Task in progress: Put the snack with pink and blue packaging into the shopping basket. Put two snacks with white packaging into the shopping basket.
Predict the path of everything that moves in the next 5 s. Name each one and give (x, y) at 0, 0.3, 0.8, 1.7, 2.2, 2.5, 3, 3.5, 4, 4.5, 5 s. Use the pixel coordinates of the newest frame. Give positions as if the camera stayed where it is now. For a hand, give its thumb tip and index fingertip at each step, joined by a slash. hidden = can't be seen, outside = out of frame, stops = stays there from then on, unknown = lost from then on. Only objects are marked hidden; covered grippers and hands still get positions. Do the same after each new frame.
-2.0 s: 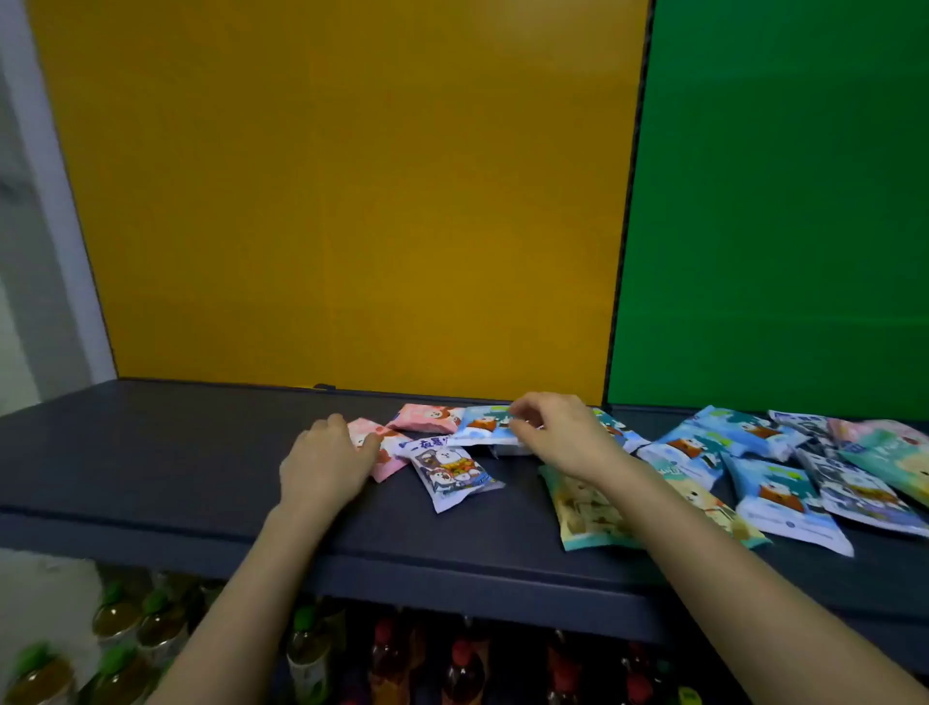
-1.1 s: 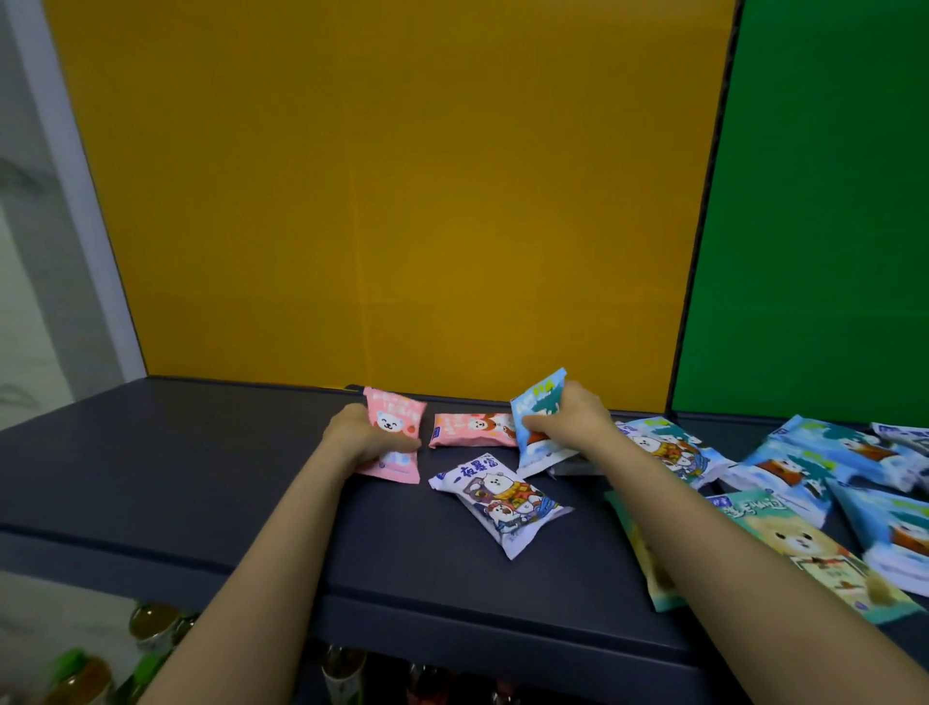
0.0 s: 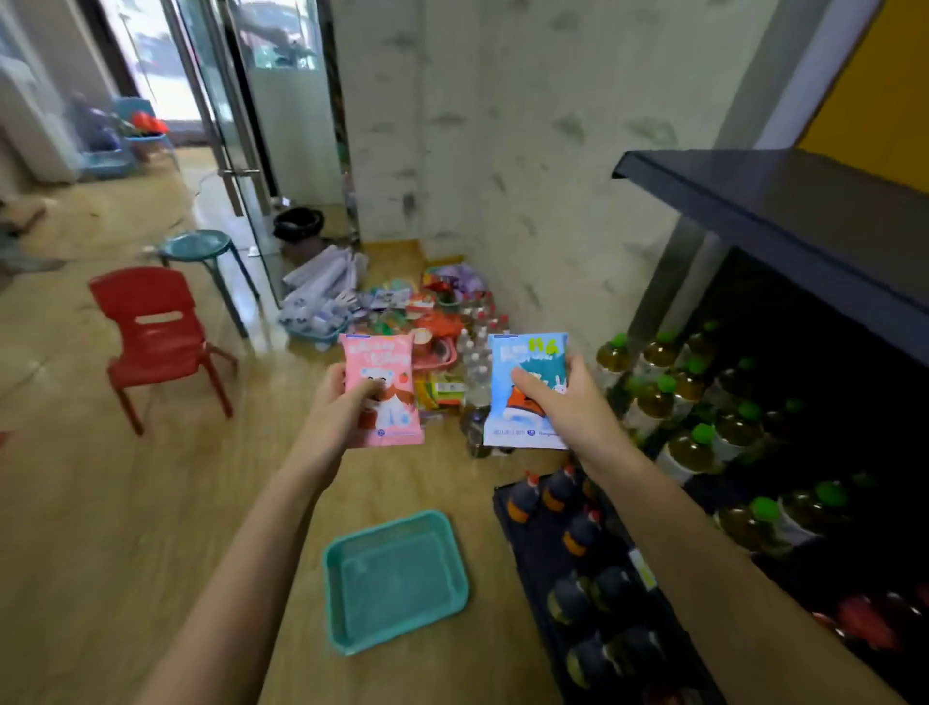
pink snack packet: (383, 390) (282, 441) (324, 538) (359, 577) stops
blue snack packet: (525, 390) (376, 427) (370, 522) (385, 568) stops
left hand: (381, 382)/(380, 372) (276, 436)/(277, 432) (320, 535)/(318, 531) (349, 580)/(345, 570) (340, 545)/(338, 534) (342, 439)/(342, 433) (395, 280)/(387, 284) (766, 415)/(752, 393) outside outside outside
right hand: (512, 369)/(532, 357) (367, 417)/(379, 403) (364, 517)/(372, 504) (386, 564)/(392, 555) (402, 530)/(407, 519) (441, 443)/(444, 432) (624, 352)/(637, 335) unknown

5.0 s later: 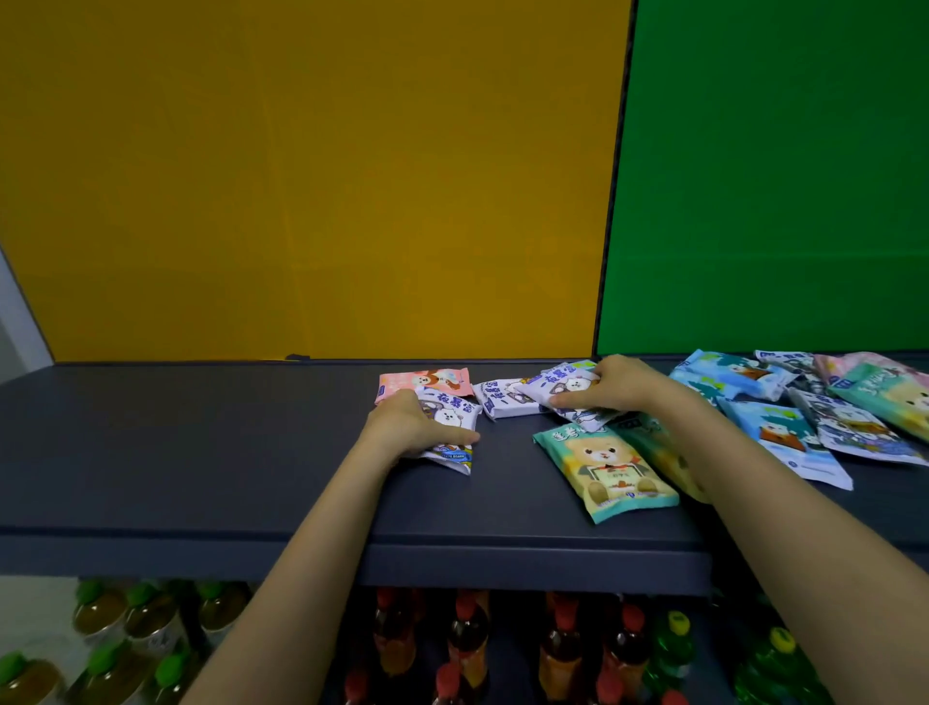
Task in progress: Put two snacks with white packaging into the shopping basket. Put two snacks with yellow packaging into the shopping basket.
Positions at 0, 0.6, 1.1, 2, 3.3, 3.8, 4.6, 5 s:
white snack packet: (447, 429) (328, 450) outside hidden outside stops
white snack packet: (570, 392) (543, 395) outside outside outside stops
left hand: (478, 428)/(427, 423) (357, 440)/(346, 423) outside unknown
right hand: (548, 398)/(607, 389) (541, 368)/(544, 370) outside outside outside outside outside outside

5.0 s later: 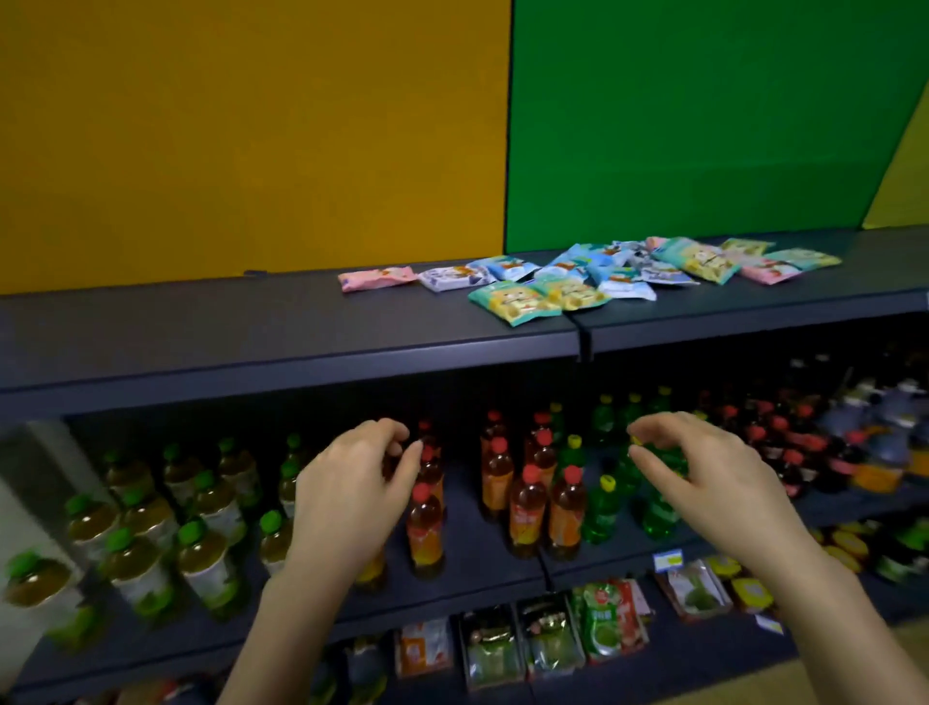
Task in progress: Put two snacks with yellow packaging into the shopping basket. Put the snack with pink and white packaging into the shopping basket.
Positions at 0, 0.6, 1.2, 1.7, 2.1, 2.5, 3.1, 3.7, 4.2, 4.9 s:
yellow and teal snack packet: (515, 302) (515, 302) (501, 295) (404, 310) outside outside outside outside outside outside
yellow and teal snack packet: (569, 294) (569, 294) (562, 296) (515, 278) (238, 463) outside outside outside outside outside
left hand: (420, 438)/(412, 427) (526, 275)/(477, 291) (523, 295)/(473, 283) (418, 306)/(381, 290) outside unknown
right hand: (627, 449)/(620, 432) (584, 281)/(587, 279) (546, 298)/(566, 295) (495, 276)/(500, 270) (214, 464)/(226, 444) outside outside outside outside outside

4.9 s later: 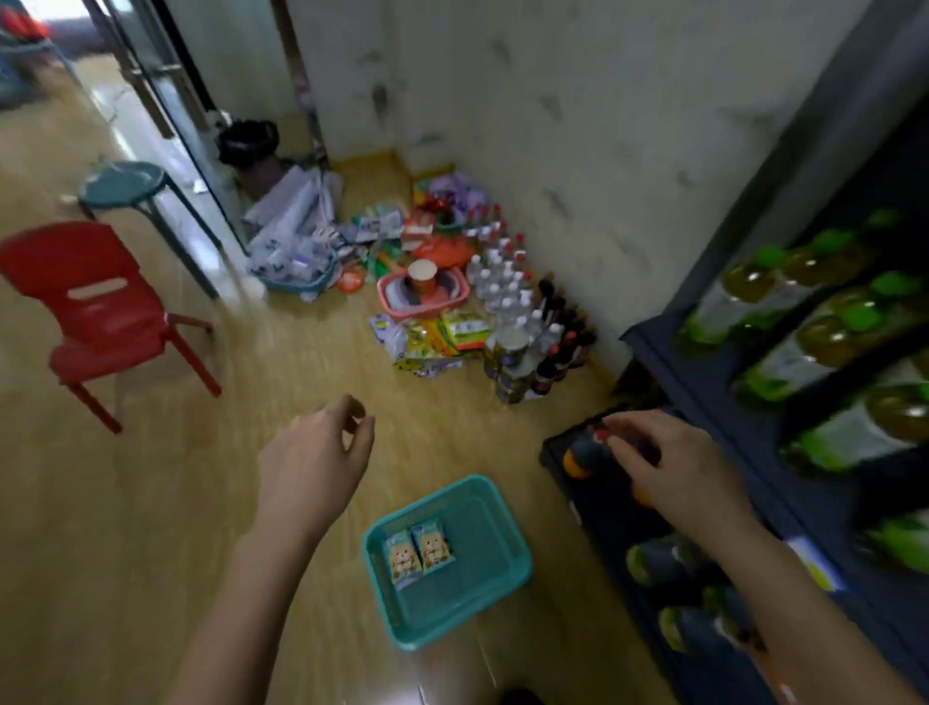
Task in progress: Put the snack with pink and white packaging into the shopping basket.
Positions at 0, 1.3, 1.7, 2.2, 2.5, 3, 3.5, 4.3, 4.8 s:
pink snack packet: hidden hidden hidden hidden hidden hidden hidden outside (317, 585)
white snack packet: hidden hidden hidden hidden hidden hidden hidden outside (439, 530)

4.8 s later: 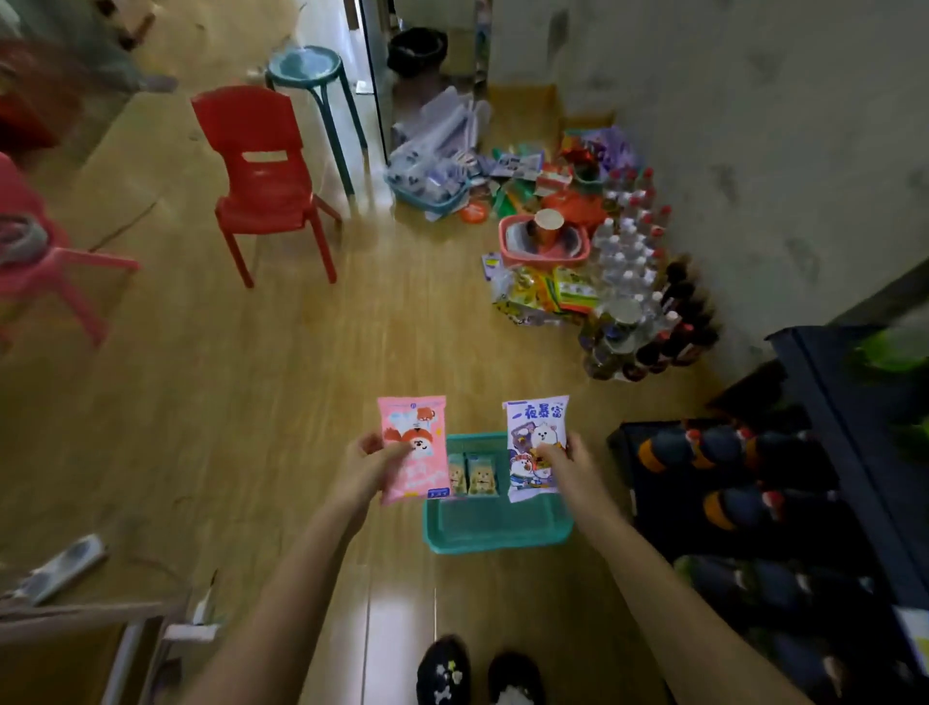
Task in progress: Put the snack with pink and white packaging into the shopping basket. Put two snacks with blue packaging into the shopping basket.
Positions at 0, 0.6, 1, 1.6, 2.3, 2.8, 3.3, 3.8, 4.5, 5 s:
pink snack packet: (415, 448) (450, 478) (452, 472) stops
white snack packet: (536, 446) (486, 474) stops
left hand: (409, 452)/(410, 443) (448, 478)/(444, 476) (448, 469)/(441, 467) (445, 440)/(440, 441) outside unknown
right hand: (537, 444)/(534, 438) (484, 477)/(491, 473) (478, 471)/(490, 467) (559, 456)/(560, 448) unknown

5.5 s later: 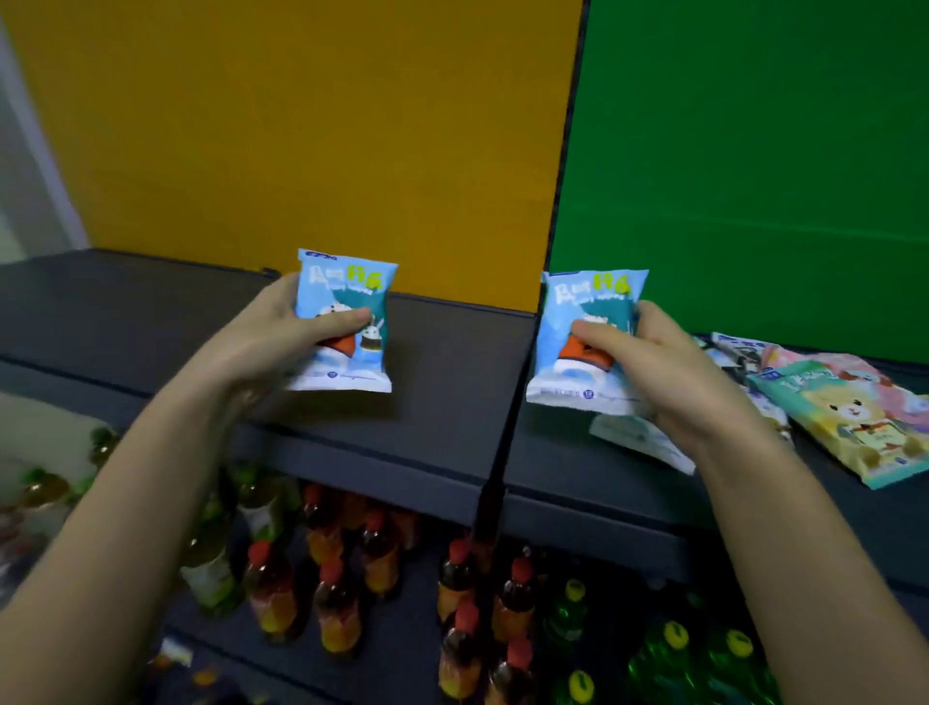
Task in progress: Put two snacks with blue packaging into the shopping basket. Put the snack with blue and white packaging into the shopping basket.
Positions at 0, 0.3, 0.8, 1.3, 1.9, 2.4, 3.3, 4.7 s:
blue snack packet: (343, 321) outside hidden outside outside outside outside hidden
blue snack packet: (588, 340) (243, 479) outside outside outside outside outside hidden
left hand: (373, 314)/(370, 295) outside unknown
right hand: (571, 318)/(580, 309) (255, 430)/(283, 396) outside outside outside outside outside outside

